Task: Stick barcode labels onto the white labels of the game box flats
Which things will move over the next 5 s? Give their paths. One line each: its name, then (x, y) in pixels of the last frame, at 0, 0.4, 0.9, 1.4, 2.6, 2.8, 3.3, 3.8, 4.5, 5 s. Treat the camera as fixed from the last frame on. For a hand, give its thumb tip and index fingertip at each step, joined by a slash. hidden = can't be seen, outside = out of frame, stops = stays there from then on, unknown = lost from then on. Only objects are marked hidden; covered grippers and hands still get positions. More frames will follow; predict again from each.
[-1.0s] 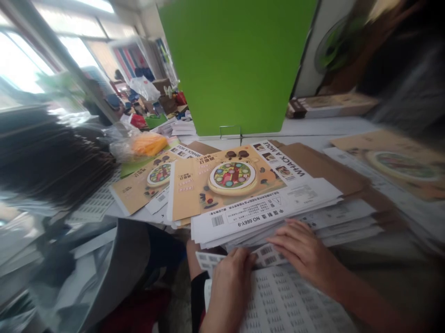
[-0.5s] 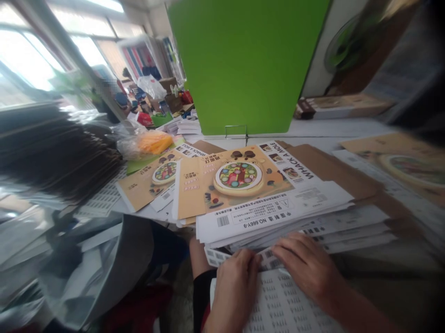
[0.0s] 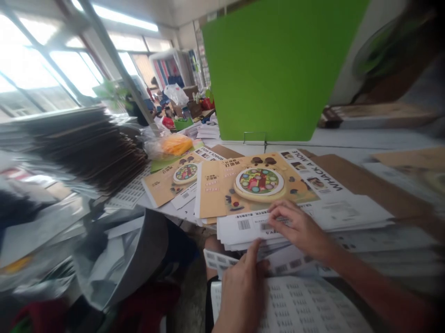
folded barcode label strip: (268, 263) (260, 260) (261, 259) (261, 259) (268, 263) (278, 262) (289, 265) (289, 264) (288, 265) (278, 265)
sheet of small number stickers: (292, 307) (292, 307) (292, 307) (292, 307) (292, 307) (292, 307) (307, 330) (310, 327) (310, 325) (302, 304)
small barcode sticker: (267, 227) (245, 224) stops
left hand: (259, 265)/(260, 242) (250, 262)/(249, 237) (250, 260)/(250, 238) (250, 259)/(247, 234) (261, 265)/(265, 273) (270, 264)/(275, 270) (279, 266)/(285, 274) (274, 267)/(278, 276) (275, 268)/(279, 275) (267, 267)/(270, 275)
right hand: (270, 220)/(273, 225) (246, 216)/(250, 221) (246, 217)/(249, 221) (246, 217)/(249, 221) (279, 227)/(272, 225) (299, 261)/(287, 259) (313, 300)/(298, 286) (307, 285)/(298, 283) (306, 286)/(307, 296) (316, 268)/(319, 278)

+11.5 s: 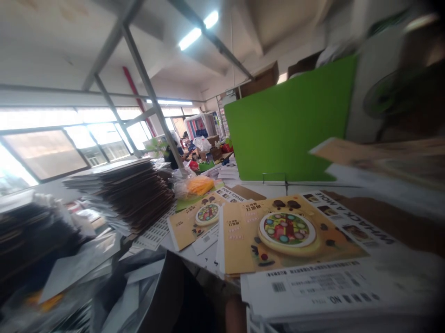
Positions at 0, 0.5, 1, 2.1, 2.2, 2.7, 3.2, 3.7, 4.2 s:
small barcode sticker: hidden hidden hidden outside outside (284, 280) (282, 282) stops

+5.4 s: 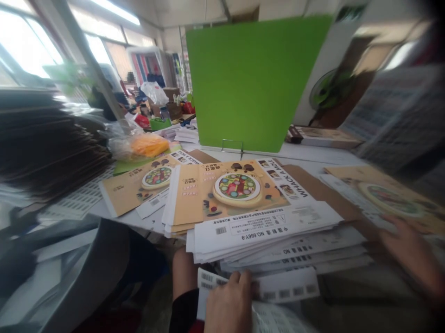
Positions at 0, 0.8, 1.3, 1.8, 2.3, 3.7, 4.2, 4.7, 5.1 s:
folded barcode label strip: (261, 288) (261, 285) (264, 275) (263, 287) (266, 198) (243, 211) stops
sheet of small number stickers: (278, 319) (278, 319) outside outside outside outside outside outside (258, 331)
left hand: (245, 288)/(249, 285) (249, 284)/(252, 296) (244, 279)/(248, 290) (245, 286)/(250, 291) (239, 187)/(240, 184) (236, 317)/(236, 298) (232, 312)/(228, 306) (226, 304)/(216, 297) (215, 305)/(207, 302)
right hand: (382, 223)/(377, 219) (289, 279)/(276, 276) (280, 301)/(274, 302) (284, 311)/(280, 313) (287, 323)/(280, 331) (271, 311)/(255, 296) (311, 294)/(305, 285) (318, 308)/(307, 293) (315, 309)/(304, 292)

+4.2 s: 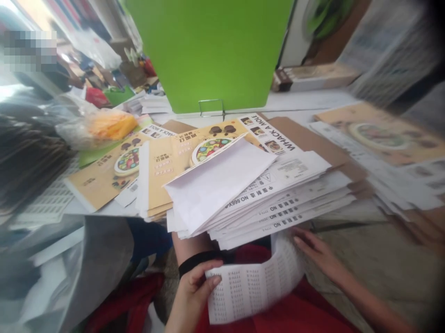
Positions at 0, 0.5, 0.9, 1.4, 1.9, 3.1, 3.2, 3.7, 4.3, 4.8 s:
sheet of small number stickers: (256, 285) (256, 280) (252, 275) (247, 276) (241, 277) (226, 286) (227, 285) (245, 285) (236, 281) (228, 262)
tiny number sticker: hidden hidden hidden hidden hidden hidden hidden (265, 257) (254, 224) (229, 207)
left hand: (221, 274)/(220, 268) (214, 269)/(208, 262) (206, 271)/(201, 267) (197, 281)/(195, 284) (263, 275)/(267, 260) (255, 265)/(262, 270) (256, 265)/(263, 270) (252, 261)/(260, 267) (229, 255)/(239, 259) (219, 241)/(228, 240)
right hand: (294, 238)/(290, 230) (300, 248)/(291, 238) (298, 250)/(288, 238) (291, 256)/(284, 249) (279, 270)/(269, 258) (275, 257)/(273, 258) (276, 256)/(274, 258) (281, 257)/(269, 256) (265, 218)/(266, 223) (239, 200)/(247, 208)

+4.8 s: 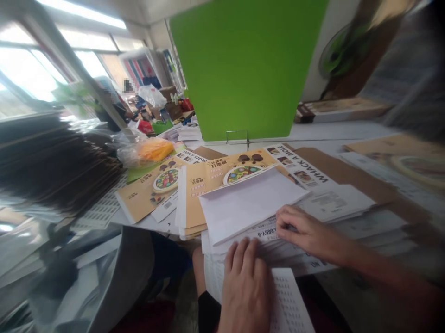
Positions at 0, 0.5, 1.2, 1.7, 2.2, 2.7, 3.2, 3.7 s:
sheet of small number stickers: (268, 296) (267, 290) (269, 287) (270, 287) (272, 296) (283, 309) (300, 308) outside
tiny number sticker: (273, 233) (263, 232) (263, 228) (264, 228) (269, 230) (276, 236) stops
left hand: (258, 269)/(266, 270) (257, 269)/(268, 267) (261, 266)/(269, 265) (262, 264)/(267, 261) (261, 266)/(267, 266) (260, 283)/(273, 292) (271, 294)/(270, 271) outside/(303, 302)
right hand: (276, 228)/(285, 237) (272, 225)/(278, 234) (272, 224)/(277, 232) (274, 227)/(277, 232) (271, 223)/(273, 223) (296, 259)/(286, 248) (323, 257)/(316, 250) (355, 289)/(342, 280)

